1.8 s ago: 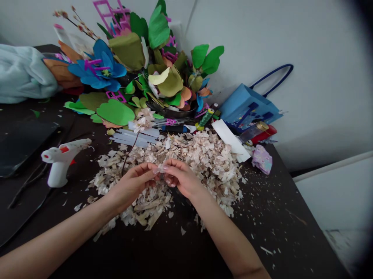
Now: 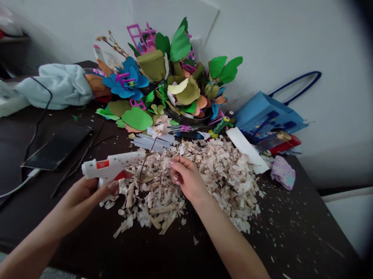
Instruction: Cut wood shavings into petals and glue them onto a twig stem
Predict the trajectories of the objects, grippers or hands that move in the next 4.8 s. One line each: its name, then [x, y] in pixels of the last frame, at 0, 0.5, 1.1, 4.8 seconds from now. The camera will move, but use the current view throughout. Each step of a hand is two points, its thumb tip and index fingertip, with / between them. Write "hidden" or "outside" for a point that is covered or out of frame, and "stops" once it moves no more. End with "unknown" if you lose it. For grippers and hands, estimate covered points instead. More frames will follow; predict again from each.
white hot glue gun: [109, 168] [121, 174] [120, 175] hidden
left hand: [123, 185]/[115, 186] [130, 190]/[126, 195] [126, 193]/[124, 197] unknown

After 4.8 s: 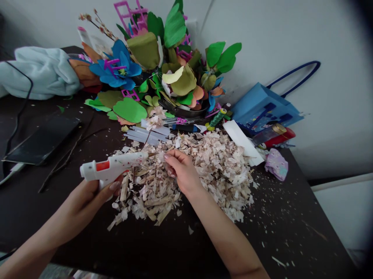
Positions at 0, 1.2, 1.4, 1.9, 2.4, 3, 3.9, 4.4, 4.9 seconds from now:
twig stem with shaving flowers: [146, 140] [146, 140] [146, 140] [146, 140] [142, 141] [148, 142] [160, 158] [164, 162] [164, 163]
small wood shaving petal: [161, 157] [177, 144] [177, 144] [207, 135] [190, 140] [182, 140] [179, 140] [177, 142] [176, 142]
right hand: [164, 156]/[168, 164] [178, 148]/[181, 153] [179, 147]/[184, 154] [208, 135]/[212, 143] [193, 140]/[195, 146] [185, 143]/[187, 147] [179, 141]/[179, 146] stops

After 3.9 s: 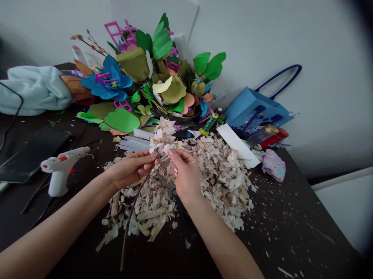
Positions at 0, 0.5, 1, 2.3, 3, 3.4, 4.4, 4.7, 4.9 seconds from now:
twig stem with shaving flowers: [150, 168] [154, 172] [155, 173] [158, 173] [157, 172] [156, 171] [145, 168] stops
left hand: [161, 157]/[156, 160] [163, 161]/[160, 162] [164, 161]/[161, 162] [166, 163]/[163, 166] [166, 162]/[162, 164] [164, 161]/[159, 162] [156, 157]/[152, 158] [156, 157]/[153, 158] [158, 159]/[155, 159]
right hand: [168, 150]/[169, 155] [168, 150]/[167, 156] [168, 151]/[169, 157] [167, 151]/[165, 156] [167, 152]/[165, 155] [173, 149]/[168, 156] [177, 149]/[166, 155] [170, 152]/[161, 152] [163, 156]/[155, 152]

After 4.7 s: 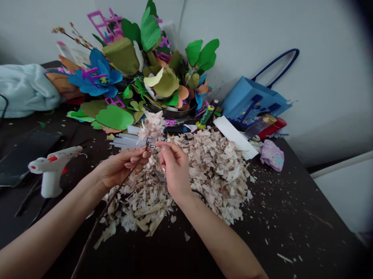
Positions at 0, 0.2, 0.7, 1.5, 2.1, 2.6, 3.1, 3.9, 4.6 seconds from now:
twig stem with shaving flowers: [136, 165] [139, 165] [143, 167] [144, 167] [126, 156] [120, 157] [120, 157] [126, 152] [126, 152]
left hand: [149, 152]/[146, 153] [151, 155]/[148, 154] [152, 155]/[148, 155] [153, 152]/[148, 157] [137, 144]/[132, 148] [136, 145]/[130, 149] [136, 145]/[130, 149] [126, 147]/[125, 148] [141, 182]/[138, 189]
right hand: [163, 146]/[153, 147] [156, 150]/[147, 146] [152, 151]/[146, 146] [154, 151]/[151, 140] [156, 151]/[152, 154] [157, 151]/[154, 154] [158, 150]/[155, 153] [161, 151]/[156, 153] [143, 161]/[138, 153]

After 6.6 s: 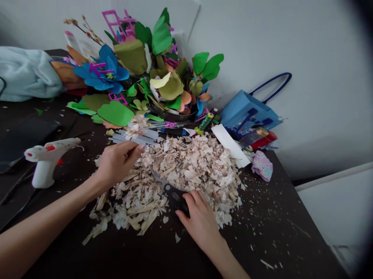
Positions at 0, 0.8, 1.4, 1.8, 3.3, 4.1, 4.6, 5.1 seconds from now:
black-handled scissors: [171, 192] [205, 181] [204, 186] [225, 180] [207, 187] [192, 178] [195, 182] [197, 183]
broad pale wood shaving: hidden hidden hidden hidden [165, 183] [168, 199] [170, 198] [171, 202]
right hand: [182, 209]/[181, 203] [207, 203]/[198, 200] [220, 213]/[195, 207] [240, 201]/[210, 200] [204, 209]/[193, 205] [173, 199]/[178, 193] [174, 202]/[179, 196] [176, 204]/[182, 196]

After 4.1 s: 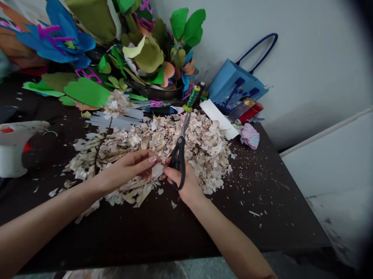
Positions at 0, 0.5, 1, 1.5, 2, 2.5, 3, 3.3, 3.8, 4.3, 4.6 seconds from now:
black-handled scissors: [180, 147] [184, 150] [186, 151] [186, 154] [188, 156] [189, 154] [187, 151] [185, 150] [183, 150] [181, 152] [180, 153]
broad pale wood shaving: [157, 170] [160, 169] [161, 172] [162, 172] [163, 176] [162, 176] [161, 173] [159, 173] [156, 174] [156, 179] [155, 180]
left hand: [158, 159]/[160, 165] [159, 169]/[157, 169] [153, 169]/[158, 171] [159, 175]/[163, 169] [160, 177]/[163, 172] [162, 179]/[161, 174] [161, 175]/[161, 171] [158, 166]/[154, 170] [155, 166]/[155, 169] [156, 169]/[156, 170] [158, 170]/[157, 169]
right hand: [163, 168]/[168, 164] [163, 171]/[169, 166] [165, 172]/[171, 165] [165, 175]/[171, 166] [166, 175]/[172, 167] [165, 174]/[172, 167] [164, 174]/[170, 166] [164, 175]/[169, 169] [163, 174]/[166, 170] [161, 180]/[165, 171] [160, 181]/[164, 173]

